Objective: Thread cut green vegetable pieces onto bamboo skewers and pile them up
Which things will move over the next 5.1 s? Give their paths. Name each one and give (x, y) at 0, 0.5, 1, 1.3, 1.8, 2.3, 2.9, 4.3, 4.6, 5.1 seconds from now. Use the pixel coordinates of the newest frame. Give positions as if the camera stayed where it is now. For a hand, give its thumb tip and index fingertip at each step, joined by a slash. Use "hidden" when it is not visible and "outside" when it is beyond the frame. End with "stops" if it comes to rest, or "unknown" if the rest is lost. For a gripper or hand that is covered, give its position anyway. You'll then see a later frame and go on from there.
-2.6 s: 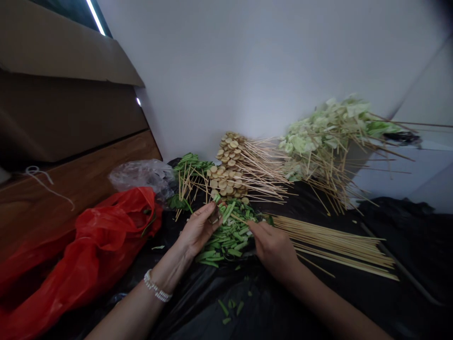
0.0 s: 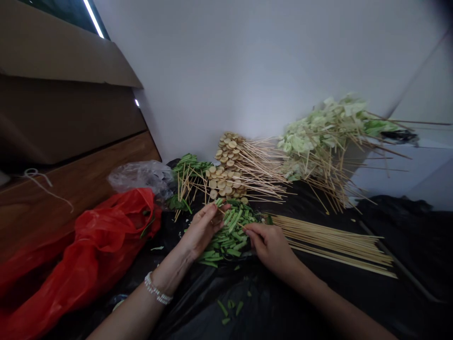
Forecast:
bamboo skewer with green pieces: (238, 224) (239, 220) (237, 223) (238, 219) (250, 207) (248, 208) (242, 216) (245, 211) (242, 216) (241, 218)
handful of green vegetable pieces: (219, 203) (219, 205) (225, 213) (226, 213) hidden hidden hidden hidden hidden hidden
cut green vegetable piece: hidden hidden hidden hidden hidden (214, 209) (213, 204) (211, 202) stops
left hand: (221, 208)/(224, 206) (224, 212)/(226, 211) (227, 212)/(229, 217) (226, 211)/(226, 219) (222, 226)/(224, 226) (221, 216)/(222, 208) (214, 205)/(214, 200) (212, 204)/(212, 203) (210, 203)/(210, 199) (210, 203)/(210, 199)
right hand: (248, 231)/(243, 242) (255, 233)/(244, 230) (248, 231)/(243, 241) (256, 232)/(244, 225) (263, 217)/(255, 214) (260, 219)/(252, 217) (254, 226)/(246, 226) (257, 222)/(250, 219) (254, 226)/(246, 223) (253, 228)/(244, 225)

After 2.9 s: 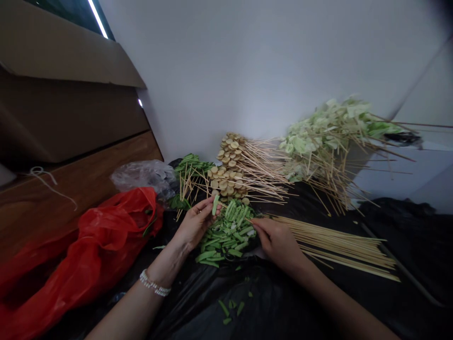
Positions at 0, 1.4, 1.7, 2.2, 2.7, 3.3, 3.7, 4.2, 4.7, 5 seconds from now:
bamboo skewer with green pieces: (244, 216) (247, 211) (243, 216) (243, 219) (242, 219) (244, 213) (249, 208) (249, 210) (243, 215) (242, 218)
cut green vegetable piece: (215, 204) (213, 202) (212, 203) (213, 200) (226, 212) (229, 206) (236, 200) (235, 200) hidden hidden
cut green vegetable piece: hidden hidden hidden hidden hidden hidden hidden (220, 219) (214, 202) (214, 204)
left hand: (216, 205)/(216, 200) (214, 204)/(214, 203) (212, 203)/(212, 199) (212, 203)/(212, 199) (215, 206)/(212, 203) (221, 208)/(221, 206) (245, 244)/(254, 235) (228, 220)/(229, 215) (214, 205)/(215, 203) (213, 206)/(214, 203)
right hand: (256, 227)/(248, 226) (259, 222)/(251, 219) (256, 227)/(248, 224) (255, 229)/(246, 226) (255, 230)/(246, 228) (259, 224)/(250, 223) (263, 219)/(254, 218) (261, 220)/(253, 219) (256, 225)/(248, 225) (255, 228)/(247, 228)

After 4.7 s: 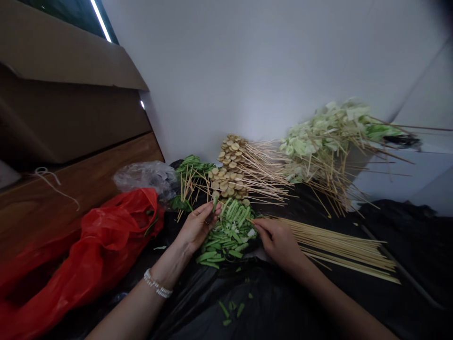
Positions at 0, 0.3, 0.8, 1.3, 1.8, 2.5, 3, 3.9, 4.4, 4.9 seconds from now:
cut green vegetable piece: (215, 203) (215, 205) (220, 212) (222, 213) (231, 198) (231, 197) hidden hidden hidden hidden
cut green vegetable piece: hidden hidden hidden hidden hidden (222, 218) (213, 206) (213, 207) (216, 211) (218, 210)
left hand: (215, 206)/(215, 204) (214, 207)/(215, 204) (215, 209)/(216, 206) (220, 210)/(219, 209) (231, 220)/(229, 216) (230, 220)/(230, 215) (215, 206)/(214, 203) (213, 205)/(212, 203) (216, 208)/(215, 205) (218, 208)/(216, 208)
right hand: (257, 226)/(249, 226) (255, 229)/(247, 229) (255, 230)/(247, 232) (255, 232)/(247, 233) (260, 222)/(253, 222) (261, 222)/(253, 221) (255, 230)/(247, 231) stops

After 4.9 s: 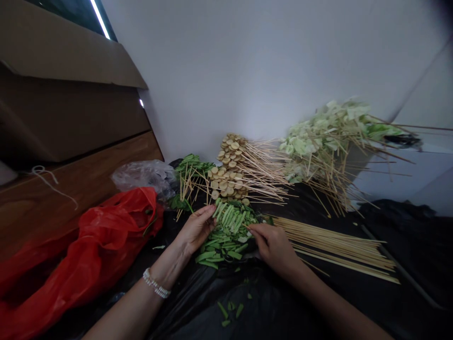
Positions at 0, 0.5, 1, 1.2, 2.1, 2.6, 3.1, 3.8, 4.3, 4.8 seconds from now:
bamboo skewer with green pieces: (239, 220) (238, 219) (228, 211) (230, 205) (190, 167) (195, 164) stops
black smartphone: (411, 263) (411, 263) (411, 263) (411, 263) (411, 263) (411, 263) (411, 263) (425, 260) (413, 246) (395, 226)
left hand: (217, 208)/(215, 207) (222, 211)/(223, 213) (208, 201)/(209, 204) (205, 200)/(211, 207) (222, 216)/(223, 230) (207, 197)/(214, 204) (208, 220)/(212, 220) (244, 251)/(250, 251) (242, 252)/(247, 253) (263, 251)/(271, 255)
right hand: (253, 232)/(244, 232) (253, 230)/(244, 230) (288, 238)/(280, 239) (299, 232)/(290, 233) (222, 178)/(221, 183) (340, 242)/(331, 241) (320, 246)/(309, 245) (414, 267)/(431, 262) unknown

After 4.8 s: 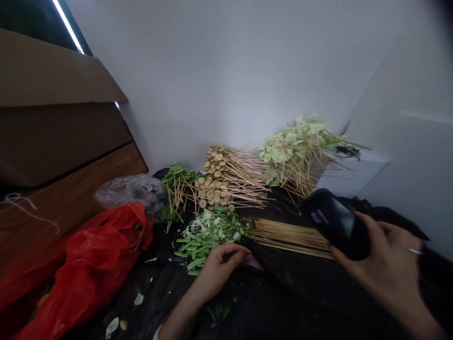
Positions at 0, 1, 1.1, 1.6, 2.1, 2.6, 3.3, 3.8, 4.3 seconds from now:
black smartphone: (335, 223) (248, 250) (249, 253) (243, 243) (241, 240) (241, 242) (234, 239) (232, 239) (239, 237)
left hand: (245, 253)/(252, 255) (228, 231)/(251, 229) (230, 233)/(253, 232) (224, 228)/(248, 229) (224, 227)/(245, 228) (224, 228)/(243, 228) (219, 226)/(239, 223) (218, 229)/(237, 222) (222, 228)/(239, 219)
right hand: (333, 242)/(354, 213) (245, 255)/(253, 212) (249, 227)/(256, 202) (243, 243)/(243, 220) (239, 241)/(242, 218) (245, 240)/(240, 217) (233, 264)/(252, 220) (230, 270)/(251, 224) (243, 263)/(258, 223)

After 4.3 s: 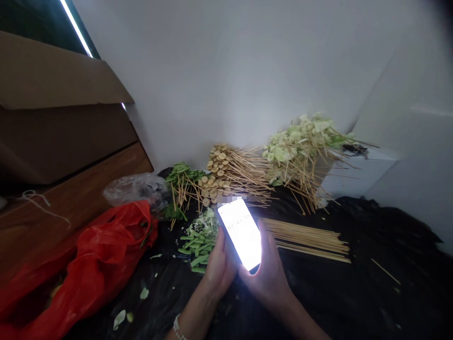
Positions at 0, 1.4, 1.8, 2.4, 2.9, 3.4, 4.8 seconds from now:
black smartphone: (241, 234) (334, 216) (344, 234) (286, 233) (286, 235) stops
left hand: (224, 226)/(242, 217) (272, 228)/(292, 239) (297, 224)/(317, 232) (272, 220)/(293, 223) (273, 222)/(294, 223) (272, 223)/(290, 227) (268, 222)/(285, 226)
right hand: (246, 261)/(261, 221) (326, 233)/(362, 211) (332, 249)/(369, 230) (300, 245)/(297, 226) (297, 247)/(295, 228) (311, 244)/(300, 234) (295, 249)/(295, 226)

